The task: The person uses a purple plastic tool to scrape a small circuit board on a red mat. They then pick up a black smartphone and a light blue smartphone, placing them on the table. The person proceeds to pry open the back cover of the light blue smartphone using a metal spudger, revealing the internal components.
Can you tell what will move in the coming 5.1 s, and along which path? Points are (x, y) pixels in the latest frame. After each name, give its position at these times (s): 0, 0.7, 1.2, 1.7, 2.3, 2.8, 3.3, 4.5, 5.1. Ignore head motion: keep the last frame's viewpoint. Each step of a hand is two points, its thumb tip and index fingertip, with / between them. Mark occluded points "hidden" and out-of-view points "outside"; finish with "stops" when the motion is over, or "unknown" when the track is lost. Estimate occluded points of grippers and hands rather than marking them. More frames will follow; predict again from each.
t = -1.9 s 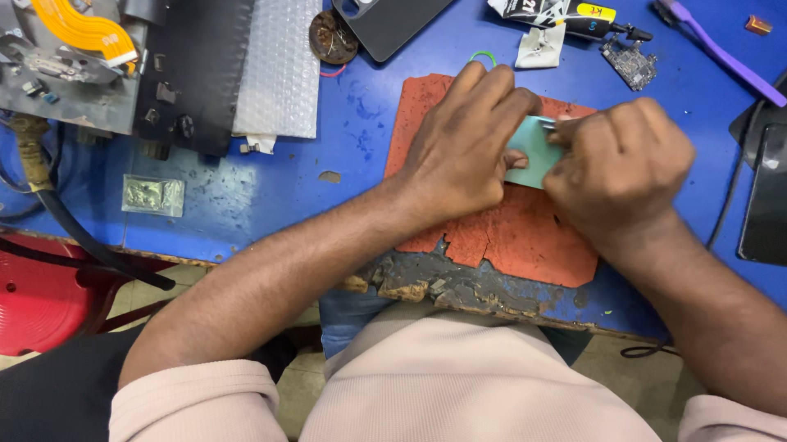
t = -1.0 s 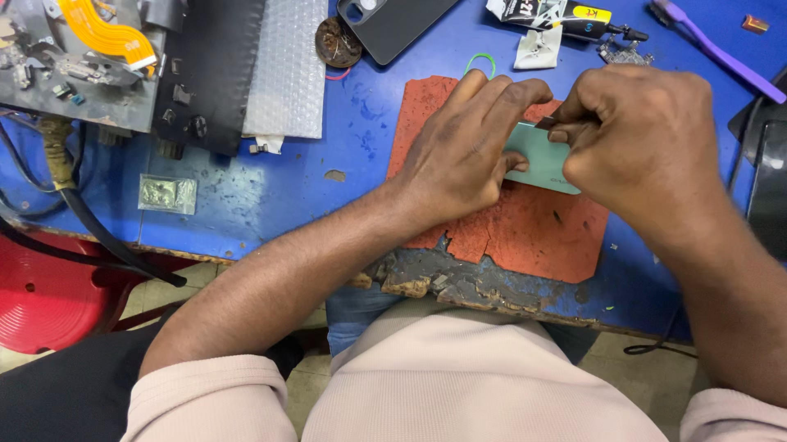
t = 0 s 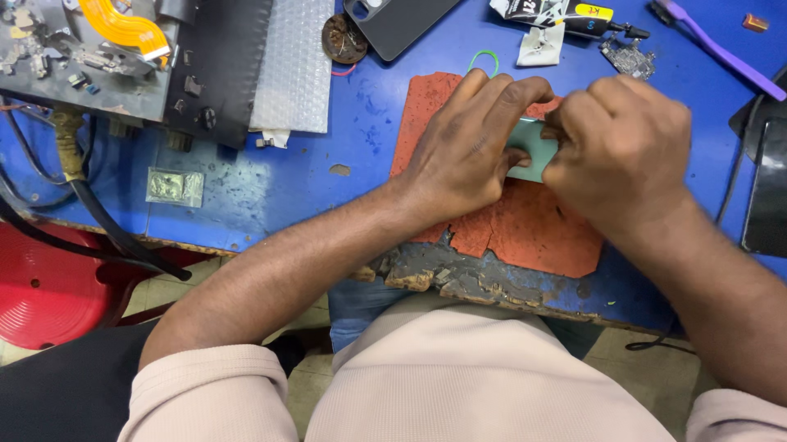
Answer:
light blue smartphone: (526, 145) (527, 148) (520, 149) (520, 153) (517, 154) (513, 150) stops
light blue phone back cover: (528, 151) (529, 154) (523, 157) (522, 159) (519, 159) (516, 157) stops
thin metal pry blade: (544, 123) (542, 124) (536, 136) (532, 134) (529, 135) (519, 134) (515, 133) (519, 140) (530, 136)
left hand: (517, 152)/(546, 90) (521, 160)/(541, 102) (514, 159)/(527, 106) (515, 162)/(527, 111) (510, 160)/(527, 111) (510, 160)/(524, 107) (517, 158)/(516, 106) (485, 152)/(505, 122) (486, 152)/(502, 119)
right hand: (567, 123)/(569, 129) (561, 124)/(562, 111) (557, 142)/(562, 140) (551, 134)/(557, 123) (547, 136)/(547, 131) (530, 135)/(539, 133) (532, 135)/(535, 134) (551, 145)/(543, 146) (557, 141)/(553, 140)

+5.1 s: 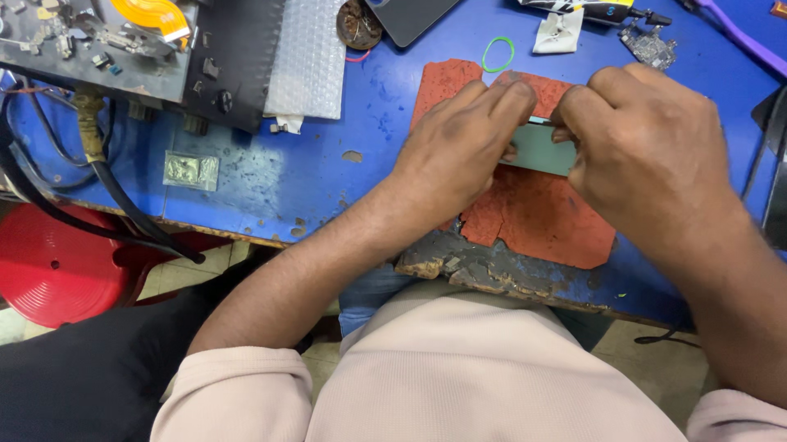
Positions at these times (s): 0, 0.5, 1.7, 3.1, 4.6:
light blue smartphone: (526, 138) (526, 142) (526, 142) (532, 145) (550, 152)
light blue phone back cover: (529, 147) (528, 152) (528, 151) (537, 155) (559, 163)
thin metal pry blade: (550, 123) (544, 128) (560, 128) (560, 131) (586, 140)
left hand: (503, 139)/(521, 104) (497, 138)/(519, 105) (501, 143)/(521, 109) (511, 141)/(542, 114) (552, 131)/(573, 100)
right hand: (578, 128)/(574, 126) (570, 132)/(569, 128) (583, 128)/(573, 125) (584, 142)/(586, 130) (620, 150)/(604, 139)

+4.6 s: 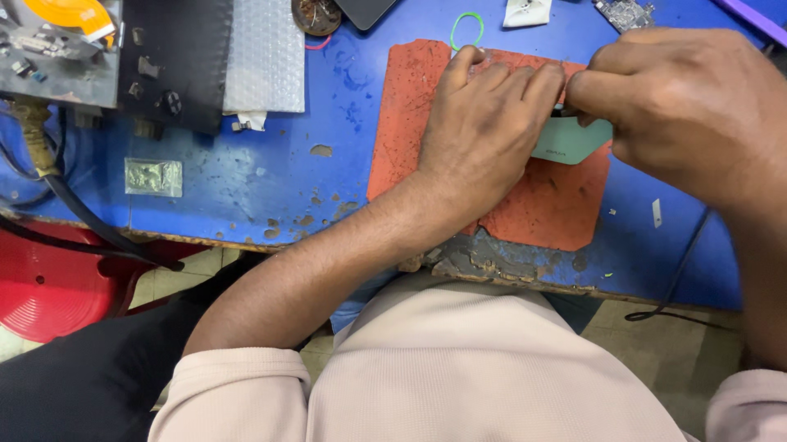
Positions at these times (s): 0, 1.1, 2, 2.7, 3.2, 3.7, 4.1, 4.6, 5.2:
thin metal pry blade: (567, 109) (597, 110) (602, 116) (609, 121) (623, 129) (611, 147) (603, 154) (601, 161) (599, 168)
left hand: (532, 102)/(551, 68) (554, 103)/(563, 86) (552, 107)/(570, 80) (545, 112)/(568, 83) (548, 112)/(568, 90) (549, 117)/(564, 103) (550, 123)/(559, 111) (544, 140)/(553, 132) (550, 146)/(553, 134)
right hand: (604, 117)/(585, 107) (629, 102)/(611, 99) (641, 112)/(617, 111) (650, 120)/(625, 119) (646, 126)/(650, 114) (621, 155)/(634, 144) (620, 164)/(635, 157) (608, 171)/(619, 162) (606, 171)/(616, 165)

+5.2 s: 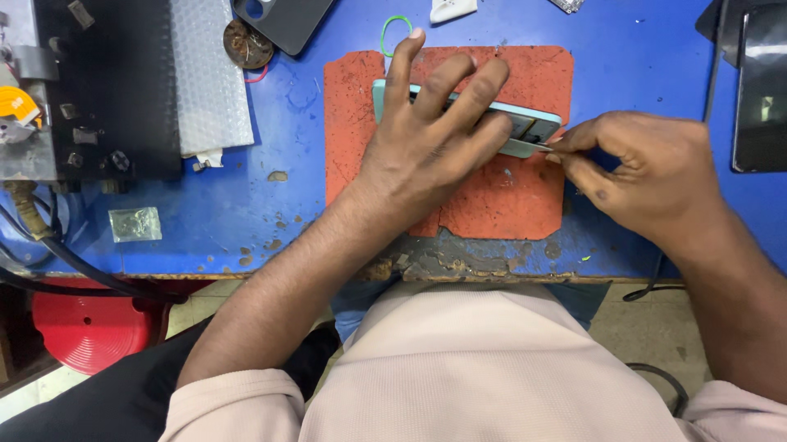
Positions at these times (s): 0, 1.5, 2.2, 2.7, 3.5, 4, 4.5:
light blue smartphone: (467, 120) (464, 131) (467, 132) (466, 131) (453, 130) (440, 134) (439, 138)
light blue phone back cover: (480, 138) (458, 136) (457, 137) (453, 137) (460, 136) (456, 137) (458, 143)
thin metal pry blade: (548, 149) (537, 171) (527, 179) (557, 161) hidden hidden hidden
left hand: (484, 137)/(481, 125) (497, 142)/(504, 127) (502, 154)/(502, 139) (499, 154)/(494, 146) (428, 184)/(432, 80) (424, 181)/(413, 84) (426, 188)/(412, 89)
right hand: (558, 150)/(566, 143) (551, 167)/(550, 154) (542, 180)/(544, 167) (569, 165)/(573, 150) (501, 159)/(514, 146) (500, 157)/(506, 144) (501, 164)/(507, 148)

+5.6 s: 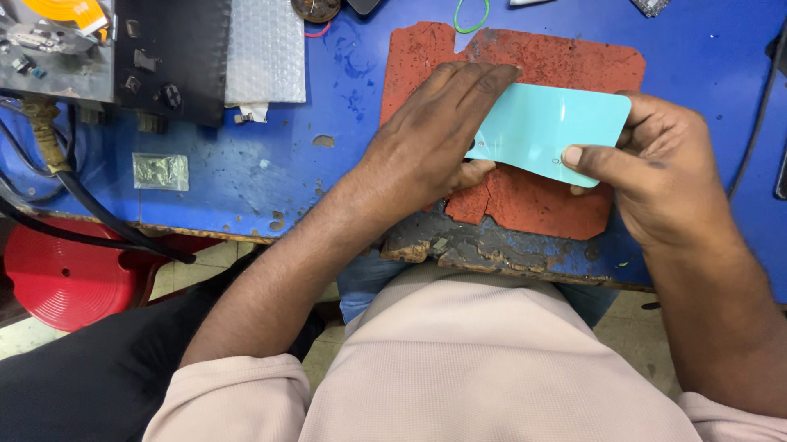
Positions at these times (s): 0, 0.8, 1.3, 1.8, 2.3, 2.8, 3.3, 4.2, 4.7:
light blue smartphone: hidden hidden (521, 122) (538, 121) (549, 141) (554, 150) (555, 155) (555, 155) (546, 109)
light blue phone back cover: (536, 129) (534, 128) (535, 126) (540, 142) (530, 154) (515, 165) (512, 173) (511, 174) (542, 131)
left hand: (492, 167)/(511, 65) (488, 171)/(508, 68) (487, 171)/(513, 60) (476, 146)/(477, 83) (479, 144)/(475, 120) (474, 143)/(475, 121) (468, 144)/(473, 126) (467, 144)/(479, 113) (459, 36)/(538, 49)
right hand: (571, 155)/(573, 131) (565, 154)/(568, 137) (578, 149)/(582, 124) (544, 140)/(566, 118) (519, 157)/(545, 152) (524, 172)/(541, 181) (517, 175)/(532, 190) (516, 174)/(534, 186) (548, 126)/(570, 89)

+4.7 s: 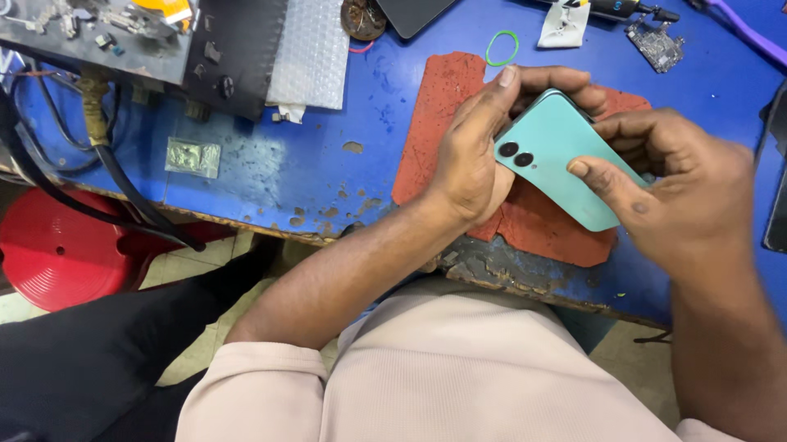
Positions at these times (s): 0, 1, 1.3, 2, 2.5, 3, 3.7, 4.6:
light blue smartphone: (575, 141) (567, 160) (572, 166) (569, 163) (565, 157) (556, 146) (546, 153) (515, 131)
light blue phone back cover: (571, 160) (546, 189) (538, 204) (538, 222) (529, 222) (565, 182) (728, 135) (567, 192)
left hand: (505, 66)/(572, 87) (501, 76)/(567, 123) (493, 79)/(565, 122) (484, 84)/(553, 117) (488, 91)/(551, 105) (505, 94)/(548, 103) (496, 90)/(525, 82) (570, 180)/(572, 156)
right hand: (577, 156)/(600, 126) (555, 192)/(573, 200) (543, 206)/(561, 215) (524, 235)/(525, 233) (505, 248)/(505, 236) (572, 186)/(595, 167) (750, 131)/(733, 119) (590, 185)/(572, 171)

